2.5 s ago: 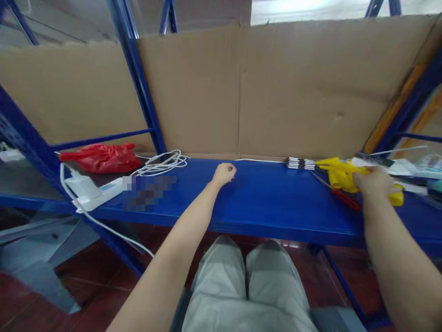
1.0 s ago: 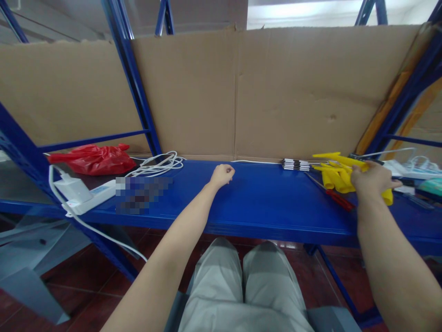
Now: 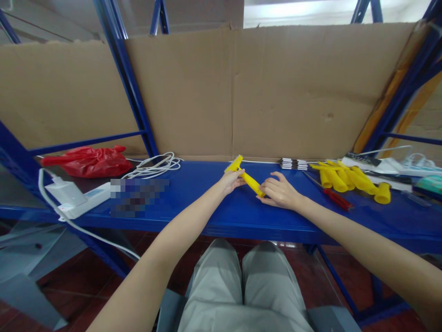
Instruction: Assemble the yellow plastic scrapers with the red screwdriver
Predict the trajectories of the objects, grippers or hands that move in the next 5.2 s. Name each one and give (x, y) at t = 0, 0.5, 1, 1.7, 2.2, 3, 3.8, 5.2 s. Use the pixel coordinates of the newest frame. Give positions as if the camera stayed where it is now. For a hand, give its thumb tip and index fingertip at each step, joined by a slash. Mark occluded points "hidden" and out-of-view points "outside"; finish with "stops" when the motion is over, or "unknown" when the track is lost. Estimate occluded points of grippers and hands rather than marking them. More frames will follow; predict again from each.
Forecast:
yellow plastic scraper: (248, 179) (246, 191) (244, 191) (235, 190) (233, 188) (228, 182) (230, 186) (230, 188)
red-handled screwdriver: (330, 194) (330, 194) (323, 188) (305, 171) (296, 163) (288, 173) (284, 174) (280, 179)
left hand: (244, 170)/(246, 167) (252, 182)/(252, 182) (251, 182)/(250, 182) (247, 183)/(245, 169) (245, 183)/(242, 168) (238, 173)/(238, 171) (240, 178)/(243, 174) (241, 180)/(241, 176)
right hand: (259, 195)/(260, 193) (290, 172)/(289, 172) (319, 192)/(325, 193) (307, 177)/(309, 177) (300, 170)/(300, 166) (295, 176)/(293, 174) (294, 177)/(292, 176) (286, 183)/(287, 180)

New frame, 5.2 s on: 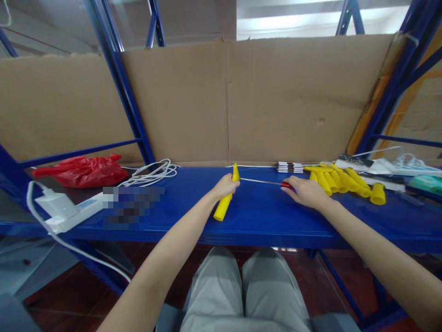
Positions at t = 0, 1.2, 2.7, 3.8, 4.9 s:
right hand: (283, 186)/(284, 184) (273, 184)/(275, 181) stops

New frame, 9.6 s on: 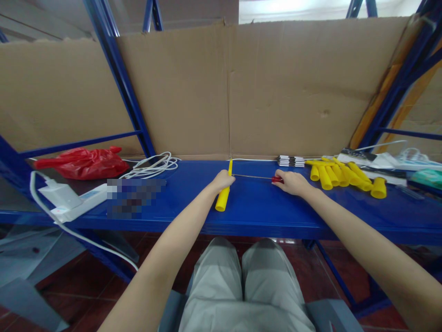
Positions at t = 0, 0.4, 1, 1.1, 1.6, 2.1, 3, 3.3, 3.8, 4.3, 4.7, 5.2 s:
right hand: (274, 181)/(276, 178) (276, 181)/(277, 179) (275, 180)/(277, 179) (275, 181)/(277, 179) (273, 182)/(275, 181) (273, 181)/(274, 181) (274, 181)/(275, 178) (272, 179)/(275, 180) (273, 181)/(276, 180) (270, 184)/(272, 182) (247, 178)/(246, 175) (237, 175)/(233, 176)

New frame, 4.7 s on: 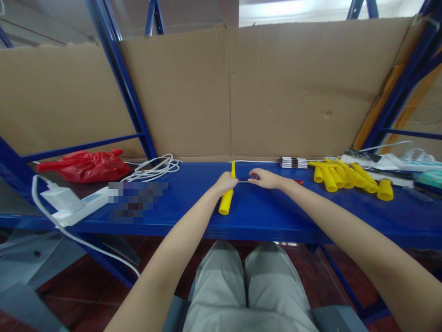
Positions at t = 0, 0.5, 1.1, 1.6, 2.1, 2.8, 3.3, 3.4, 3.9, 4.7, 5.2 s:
yellow plastic scraper: (229, 191) (229, 191) (229, 191) (230, 191) (230, 191) (232, 191) (234, 193) (234, 192) (235, 192) (275, 174) (285, 173)
left hand: (237, 184)/(238, 181) (237, 184)/(239, 181) (237, 183)/(241, 181) (238, 184)/(242, 182) (239, 184)/(241, 181) (240, 183)/(241, 178) (243, 185)/(243, 180) (244, 185)/(244, 181) (245, 185)/(244, 181) (284, 167)/(285, 165) (292, 167)/(292, 164)
right hand: (250, 180)/(249, 177) (239, 177)/(236, 178) (239, 175)/(236, 177) (242, 176)/(241, 180) (248, 174)/(247, 177) (294, 169)/(293, 170) (306, 169)/(305, 171) (307, 170)/(306, 171) (311, 170)/(310, 174) (309, 171)/(307, 170) (312, 168)/(310, 168)

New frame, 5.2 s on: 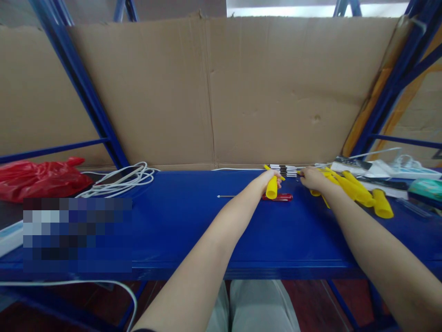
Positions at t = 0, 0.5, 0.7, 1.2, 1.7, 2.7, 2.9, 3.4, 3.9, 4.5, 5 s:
yellow plastic scraper: (273, 184) (271, 182) (255, 175) (217, 175) (205, 182) (218, 193) (218, 193) (217, 193) (213, 192) (207, 186) (208, 186)
left hand: (281, 177)/(280, 174) (279, 175)/(279, 172) (264, 168)/(264, 165) (228, 167)/(228, 164) (216, 170)/(218, 169) (228, 193)/(234, 179) (228, 194)/(234, 179) (228, 194)/(233, 180) (227, 190)/(231, 178) (216, 185)/(218, 174) (216, 186)/(218, 177)
right hand: (302, 176)/(300, 176) (302, 178)/(297, 177) (292, 181)/(282, 181) (286, 184)/(274, 182) unknown

